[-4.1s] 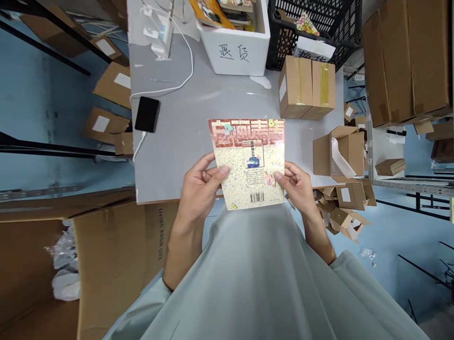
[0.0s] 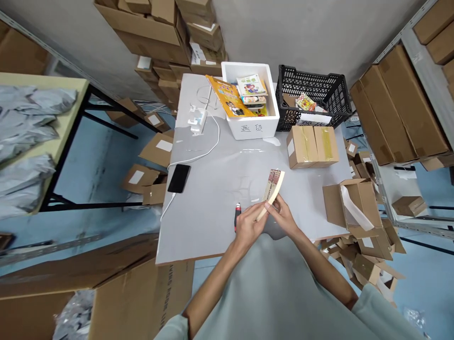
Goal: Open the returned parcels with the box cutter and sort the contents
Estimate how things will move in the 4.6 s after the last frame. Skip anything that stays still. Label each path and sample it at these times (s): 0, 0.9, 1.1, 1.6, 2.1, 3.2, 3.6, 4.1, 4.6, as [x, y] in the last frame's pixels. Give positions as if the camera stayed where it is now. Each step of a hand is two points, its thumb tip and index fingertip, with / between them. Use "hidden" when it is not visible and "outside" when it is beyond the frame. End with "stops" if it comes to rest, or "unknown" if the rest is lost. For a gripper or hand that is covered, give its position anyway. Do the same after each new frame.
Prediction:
cream paperback book with red band: [272, 192] [259, 187] [258, 187] [258, 189] [266, 191] [256, 142] [250, 90] stops
left hand: [268, 209]/[269, 204] [251, 195]/[253, 191] [252, 195]/[253, 191] [252, 198]/[254, 193] [277, 216]/[275, 206] [252, 152]/[250, 144] [249, 120]/[244, 120] [287, 215]/[282, 211] [302, 216]/[297, 212]
right hand: [266, 204]/[265, 190] [274, 191]/[273, 182] [275, 191]/[273, 182] [276, 193]/[274, 183] [274, 197]/[270, 195] [271, 154]/[272, 148] [269, 129]/[271, 127] [307, 218]/[307, 217] [359, 232]/[352, 230]

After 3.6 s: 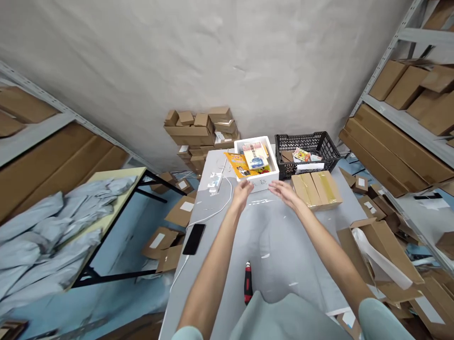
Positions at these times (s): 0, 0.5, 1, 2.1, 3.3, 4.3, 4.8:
open cardboard box with white packing paper: [377, 255] [377, 255] [377, 255] [431, 301] hidden hidden hidden
left hand: [254, 180]/[250, 180] [303, 270]/[298, 266] [321, 271]/[316, 266] [421, 331]/[411, 315] [361, 270]/[348, 264] [311, 239]/[307, 234] [329, 208]/[323, 201]
right hand: [270, 183]/[272, 181] [330, 273]/[330, 271] [402, 289]/[393, 288] outside [399, 265]/[392, 263] [338, 223]/[339, 218] [335, 202]/[334, 195]

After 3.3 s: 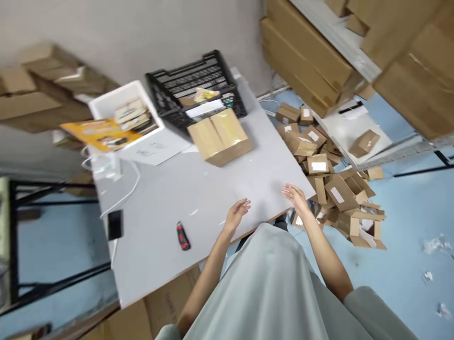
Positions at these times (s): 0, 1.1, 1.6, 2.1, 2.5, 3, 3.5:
small yellow-taped cardboard parcel: [231, 132] [231, 132] [227, 131] [231, 131] [238, 181] [221, 207] [191, 225]
left hand: [248, 203]/[248, 200] [187, 196]/[196, 190] [228, 155]/[227, 149] unknown
right hand: [288, 186]/[286, 186] [224, 169]/[231, 163] [238, 147]/[240, 139] [243, 143]/[242, 140] [237, 202]/[240, 190] [237, 195]/[238, 193] [200, 189]/[212, 177]

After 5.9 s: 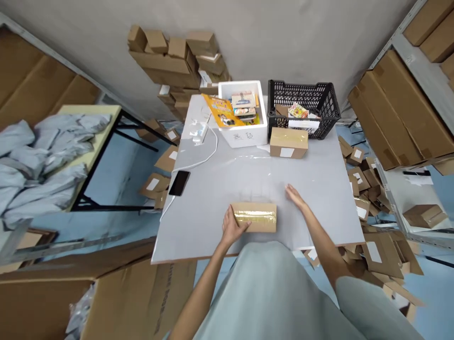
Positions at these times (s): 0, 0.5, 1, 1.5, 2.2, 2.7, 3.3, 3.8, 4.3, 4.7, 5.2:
small yellow-taped cardboard parcel: [255, 217] [256, 212] [262, 214] [261, 215] [259, 215] [261, 214] [259, 213] [261, 214] [257, 223] [260, 219] [270, 218]
right hand: [285, 184]/[285, 180] [276, 229]/[279, 215] [281, 212]/[282, 206] [276, 230]/[279, 219] [280, 214]/[281, 209] [280, 225]/[279, 216] [278, 222]/[280, 210] [283, 226]/[281, 219] [279, 222]/[280, 218] [281, 216]/[282, 214] unknown

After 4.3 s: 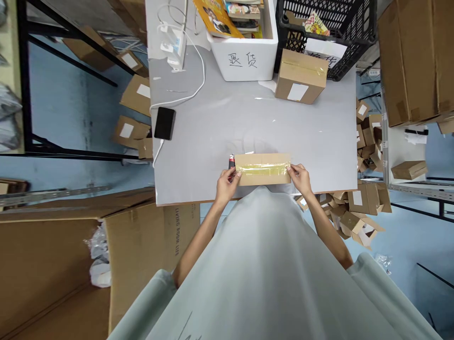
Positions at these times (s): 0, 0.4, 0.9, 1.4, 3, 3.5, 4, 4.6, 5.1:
small yellow-taped cardboard parcel: [262, 169] [264, 165] [277, 165] [291, 164] [268, 157] [270, 164] [263, 164] [269, 161] [253, 160]
left hand: [239, 173]/[237, 168] [244, 168]/[242, 165] [267, 166]/[265, 161] [277, 163]/[274, 156] [244, 154]/[246, 150] [254, 171]/[250, 162] [249, 177]/[245, 168] [252, 178]/[253, 175] [244, 169]/[245, 167]

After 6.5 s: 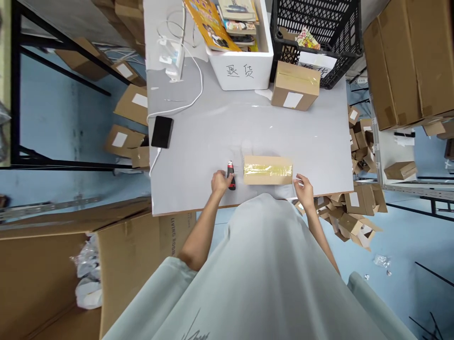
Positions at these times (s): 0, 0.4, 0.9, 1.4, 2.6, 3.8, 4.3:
red and black box cutter: [231, 176] [229, 170] [253, 176] [255, 178] [267, 171] [326, 183] [334, 178]
left hand: [233, 175]/[226, 173] [235, 174]/[232, 173] [250, 177]/[247, 164] [251, 187]/[249, 155] [252, 185]/[249, 154] [281, 182]/[289, 166] [282, 178]/[289, 165]
right hand: [294, 180]/[295, 175] [283, 180]/[282, 176] [260, 180]/[263, 177] [266, 179]/[265, 175] [271, 172]/[266, 170] [314, 194]/[306, 187] [313, 182]/[306, 186]

